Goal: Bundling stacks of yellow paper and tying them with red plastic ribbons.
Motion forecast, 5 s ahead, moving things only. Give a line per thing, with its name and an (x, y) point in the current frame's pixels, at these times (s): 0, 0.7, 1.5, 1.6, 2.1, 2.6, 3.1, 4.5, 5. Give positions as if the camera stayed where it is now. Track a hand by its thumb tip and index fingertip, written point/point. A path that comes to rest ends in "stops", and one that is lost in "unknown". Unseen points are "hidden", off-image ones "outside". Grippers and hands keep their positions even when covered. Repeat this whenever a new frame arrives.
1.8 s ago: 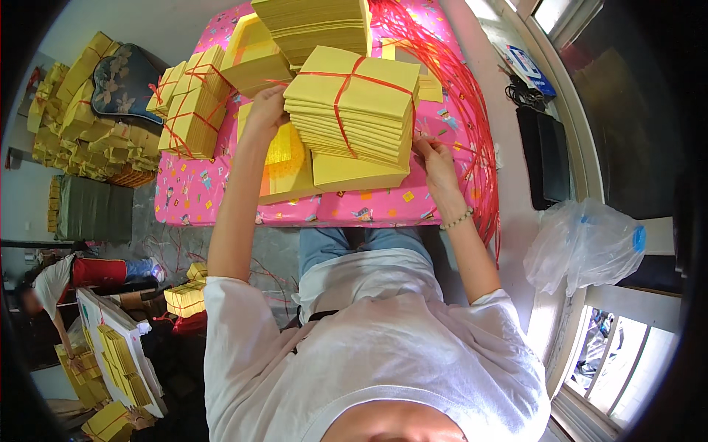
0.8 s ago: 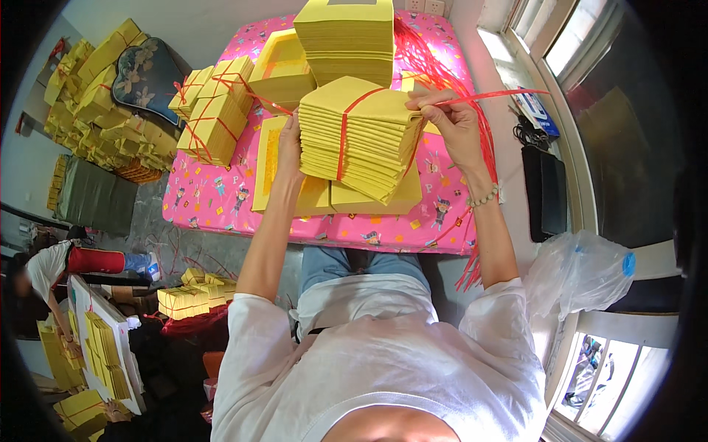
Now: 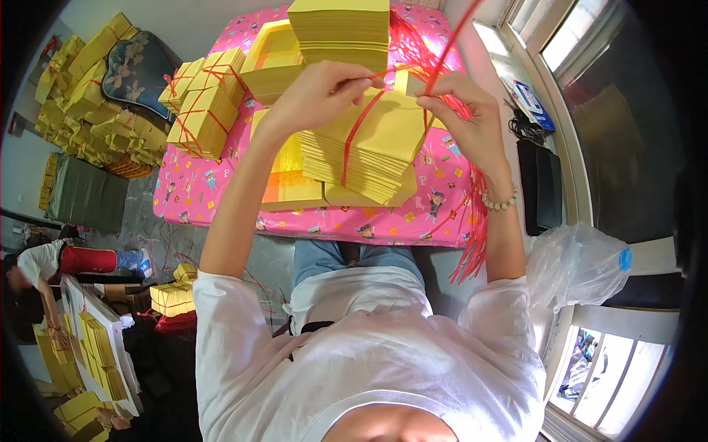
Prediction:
red plastic ribbon: (382, 91) (415, 110) (410, 120) (407, 120) (392, 127) (393, 127) (387, 127) (387, 128) (396, 124)
left hand: (368, 84)/(377, 85) (425, 103)/(423, 117) (402, 115)/(410, 110) (400, 116)/(407, 111) (380, 125)/(383, 122) (379, 127)/(383, 124) (367, 117)/(372, 116) (412, 114)/(410, 120) (409, 115)/(407, 119)
right hand: (424, 102)/(425, 94) (434, 107)/(435, 107) (420, 111)/(410, 110) (420, 111)/(414, 111) (431, 134)/(436, 132) (429, 138)/(434, 135) (437, 140)/(440, 140) (423, 108)/(429, 103) (420, 133)/(426, 130)

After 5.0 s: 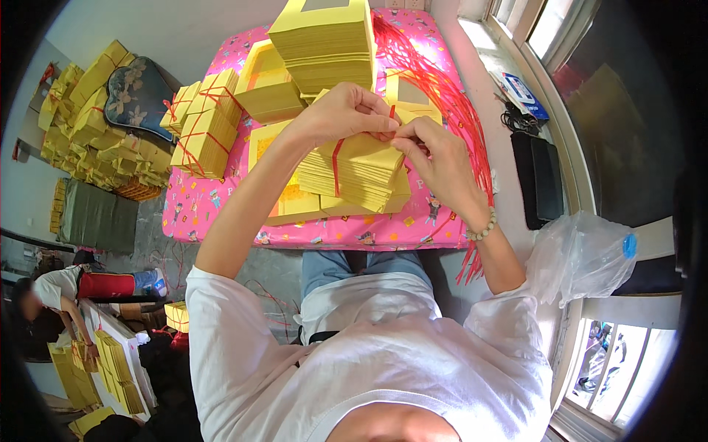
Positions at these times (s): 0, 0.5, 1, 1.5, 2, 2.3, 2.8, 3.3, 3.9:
bundle of yellow paper: (351, 155) (351, 155) (351, 155) (351, 155) (351, 155) (351, 151) (359, 133) (354, 132) (351, 133)
red plastic ribbon: (382, 133) (390, 140) (381, 139) (382, 132) (384, 131) (355, 124) (364, 109) stops
left hand: (392, 122)/(392, 127) (383, 138)/(394, 130) (383, 133)/(397, 127) (367, 138)/(366, 134) (365, 133)/(361, 129) (274, 112)/(290, 103) (292, 135)/(315, 118) (289, 117)/(301, 97) (293, 123)/(302, 106)
right hand: (404, 139)/(410, 135) (402, 132)/(396, 123) (400, 127)/(392, 121) (410, 127)/(413, 126) (412, 123)/(413, 119) (419, 143)/(426, 122) (426, 96)/(401, 90) (413, 83)/(393, 80) (405, 82)/(384, 79)

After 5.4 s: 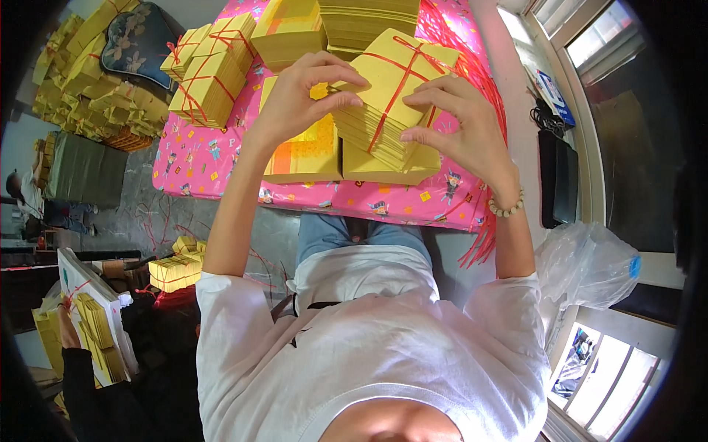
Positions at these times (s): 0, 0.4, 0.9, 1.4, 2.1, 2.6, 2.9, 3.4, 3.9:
left hand: (360, 103)/(363, 86) (360, 97)/(369, 82) (354, 98)/(365, 89) (352, 104)/(359, 96) (353, 106)/(360, 98) (351, 112)/(357, 103) (370, 125)/(375, 92) (369, 128)/(378, 97) (368, 130)/(371, 95)
right hand: (411, 136)/(420, 105) (415, 127)/(424, 106) (414, 130)/(424, 109) (393, 130)/(404, 119) (395, 130)/(401, 120) (391, 129)/(397, 122) (398, 127)/(403, 122) (398, 133)/(404, 126) (397, 138)/(401, 131)

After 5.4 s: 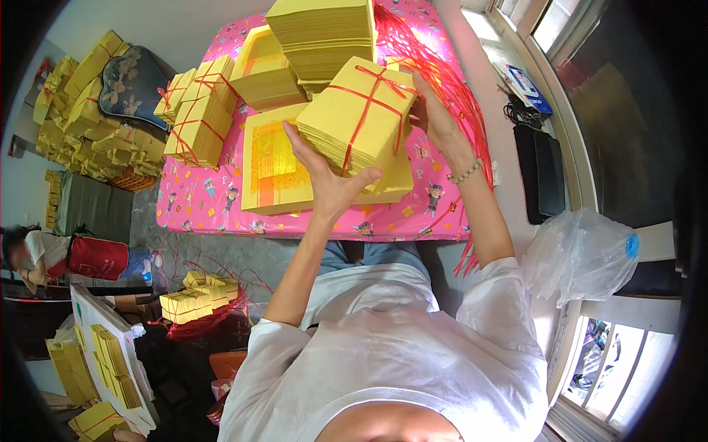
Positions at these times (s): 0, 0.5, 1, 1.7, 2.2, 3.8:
bundle of yellow paper: (358, 119) (353, 109) (338, 117) (343, 129) (343, 128) (352, 125)
red plastic ribbon: (368, 99) (367, 108) (341, 126) (345, 135) (345, 135) (346, 105)
left hand: (382, 168)/(287, 127) (283, 92)/(309, 100) (276, 103)/(286, 99) (303, 110)/(293, 91) (282, 99)/(286, 89) (276, 115)/(285, 93)
right hand: (419, 75)/(394, 87) (409, 70)/(395, 71) (379, 69)/(375, 65) (381, 86)/(371, 83) (401, 75)/(376, 78) (414, 112)/(404, 83)

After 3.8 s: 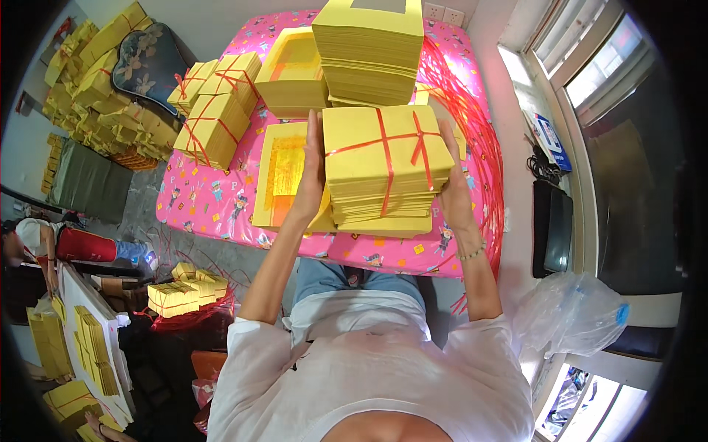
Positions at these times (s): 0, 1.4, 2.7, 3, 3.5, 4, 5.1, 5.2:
red plastic ribbon: (385, 139) (384, 167) (386, 166) (388, 168) (389, 160) (387, 160) (377, 165) (375, 164)
left hand: (310, 137)/(318, 109) (340, 131)/(340, 118) (342, 150)/(322, 124) (349, 153)/(317, 125) (358, 142)/(327, 115) (319, 138)/(304, 121) (323, 112)/(338, 113) (322, 113)/(338, 114)
right hand: (452, 160)/(444, 123) (416, 134)/(409, 119) (414, 114)/(411, 99) (385, 136)/(382, 104) (392, 137)/(385, 104) (408, 126)/(403, 99) (418, 103)/(413, 108) (416, 103)/(410, 109)

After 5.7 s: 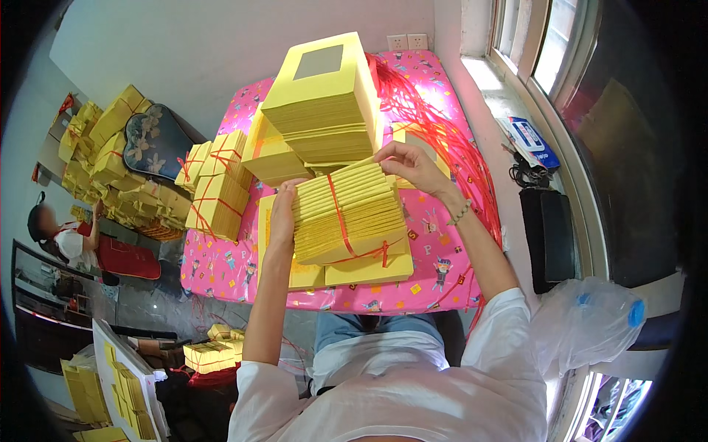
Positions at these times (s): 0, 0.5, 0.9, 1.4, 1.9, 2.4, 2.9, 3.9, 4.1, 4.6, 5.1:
bundle of yellow paper: (346, 212) (347, 211) (350, 213) (349, 213) (351, 211) (351, 213) (354, 208) (358, 188) (351, 190) (343, 196) (288, 239)
red plastic ribbon: (342, 221) (339, 220) (346, 235) (349, 235) (351, 233) (354, 236) (357, 219) (388, 191) (349, 155) (336, 172) (318, 239)
left hand: (292, 187)/(307, 183) (293, 182)/(304, 181) (337, 182)/(339, 159) (350, 191)/(363, 166) (353, 192)/(368, 169) (355, 192)/(369, 170) (297, 187)/(296, 174) (274, 192)/(302, 180) (261, 202)/(293, 180) (339, 252)/(275, 193) (258, 288)/(244, 239)
right hand: (383, 164)/(376, 160) (380, 162)/(370, 160) (381, 160)/(373, 160) (381, 159)/(372, 158) (382, 158)/(374, 157) (384, 162)/(379, 160) (395, 165)/(379, 164) (415, 181)/(406, 178) (422, 174)/(403, 183) (410, 189)/(383, 196) (333, 200)/(331, 179)

